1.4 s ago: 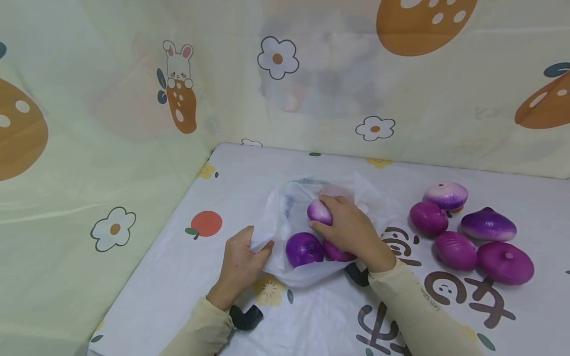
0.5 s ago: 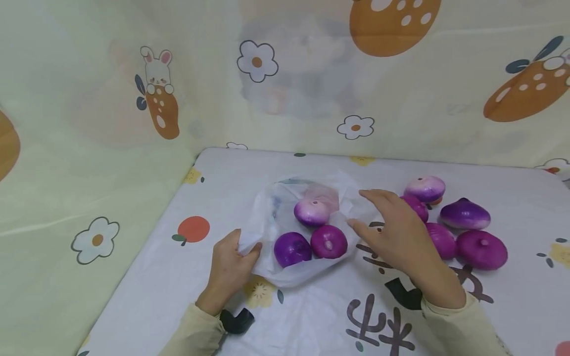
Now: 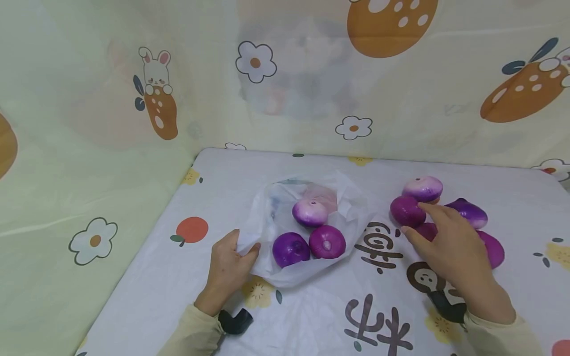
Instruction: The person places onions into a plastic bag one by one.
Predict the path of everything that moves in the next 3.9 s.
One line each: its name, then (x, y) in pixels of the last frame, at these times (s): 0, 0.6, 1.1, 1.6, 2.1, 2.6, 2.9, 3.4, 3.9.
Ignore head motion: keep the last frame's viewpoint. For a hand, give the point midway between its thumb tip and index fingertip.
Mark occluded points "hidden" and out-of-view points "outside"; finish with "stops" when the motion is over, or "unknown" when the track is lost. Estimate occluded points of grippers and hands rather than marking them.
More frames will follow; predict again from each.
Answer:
ribbed magenta onion: (427, 231) (429, 237) (428, 238) (429, 238) (426, 237) (422, 236) (417, 234) (409, 229) (393, 220)
right hand: (415, 216) (425, 233) (426, 234) (426, 234) (423, 231) (420, 231) (416, 228) (408, 224) (391, 215)

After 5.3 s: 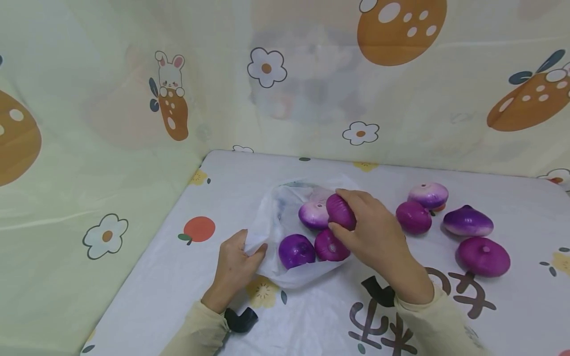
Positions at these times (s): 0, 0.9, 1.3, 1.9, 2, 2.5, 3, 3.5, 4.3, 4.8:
ribbed magenta onion: (341, 212) (298, 213) (290, 213) (283, 216) (282, 216) (282, 219) (283, 219) (291, 223) stops
white plastic bag: (306, 231) (283, 232) (280, 233) (275, 235) (275, 235) (274, 235) (275, 235) (278, 237) (311, 233) (311, 233)
right hand: (342, 207) (303, 209) (295, 209) (289, 213) (288, 213) (289, 219) (289, 216) (304, 215) (388, 221) (442, 234)

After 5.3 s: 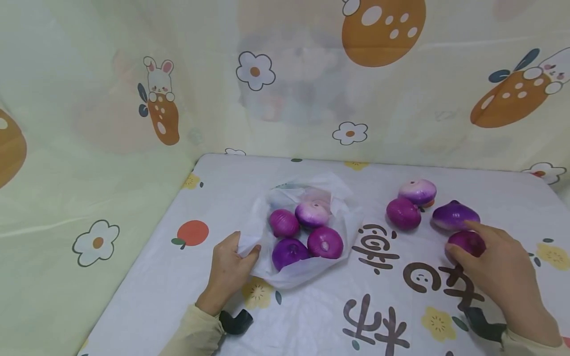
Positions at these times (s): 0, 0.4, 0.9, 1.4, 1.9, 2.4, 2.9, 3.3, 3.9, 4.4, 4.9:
flat magenta onion with stem: (466, 246) (466, 248) (465, 249) (464, 248) (461, 249) (456, 248) (448, 244) (428, 234) (396, 220) (370, 218) (337, 217)
right hand: (460, 235) (466, 240) (466, 241) (464, 243) (461, 242) (456, 241) (448, 240) (427, 230) (398, 219) (374, 217) (347, 216)

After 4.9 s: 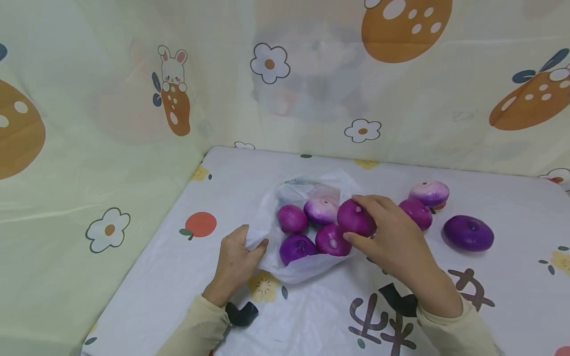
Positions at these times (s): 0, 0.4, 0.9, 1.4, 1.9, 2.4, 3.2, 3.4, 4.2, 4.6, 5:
flat magenta onion with stem: (356, 219) (337, 218) (312, 222) (292, 226) (283, 228) (279, 229) (272, 236) (272, 236) (270, 239) (276, 236) (276, 236)
white plastic bag: (312, 229) (311, 231) (278, 235) (272, 238) (285, 270) (288, 270) (282, 271) (282, 271) (279, 271) (286, 270) (307, 231)
right hand: (357, 215) (339, 215) (314, 220) (295, 224) (287, 225) (283, 225) (277, 230) (276, 231) (276, 235) (289, 228) (354, 208)

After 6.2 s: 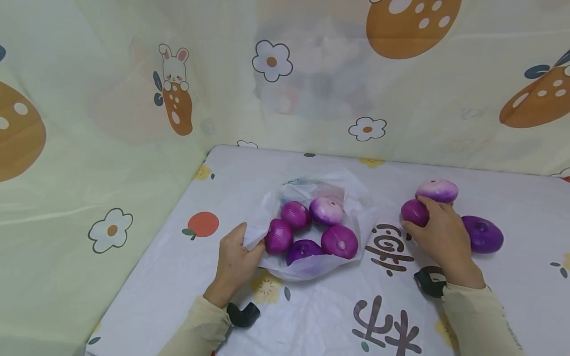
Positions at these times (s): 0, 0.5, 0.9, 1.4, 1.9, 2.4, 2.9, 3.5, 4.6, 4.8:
round magenta onion: (414, 213) (412, 214) (411, 211) (409, 209) (406, 207) (401, 204) (385, 201) (358, 203) (320, 217) (316, 220)
right hand: (418, 209) (415, 211) (413, 210) (410, 207) (406, 204) (401, 202) (386, 199) (361, 200) (324, 216) (320, 218)

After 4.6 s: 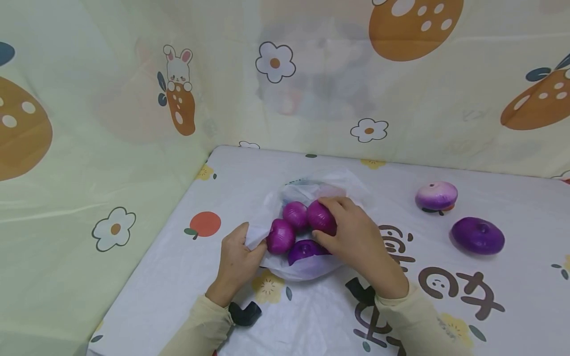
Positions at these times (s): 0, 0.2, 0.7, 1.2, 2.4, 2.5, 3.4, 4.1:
round magenta onion: (322, 218) (318, 220) (310, 223) stops
flat dark purple onion: (478, 235) (478, 235) (478, 235) (478, 235) (478, 235) (478, 235) (471, 231) (468, 230)
white plastic bag: (305, 234) (303, 235) (304, 268) (305, 268) (313, 266) stops
right hand: (325, 216) (322, 218) (316, 222) (316, 223) (406, 209) (419, 210) (472, 222) (470, 226)

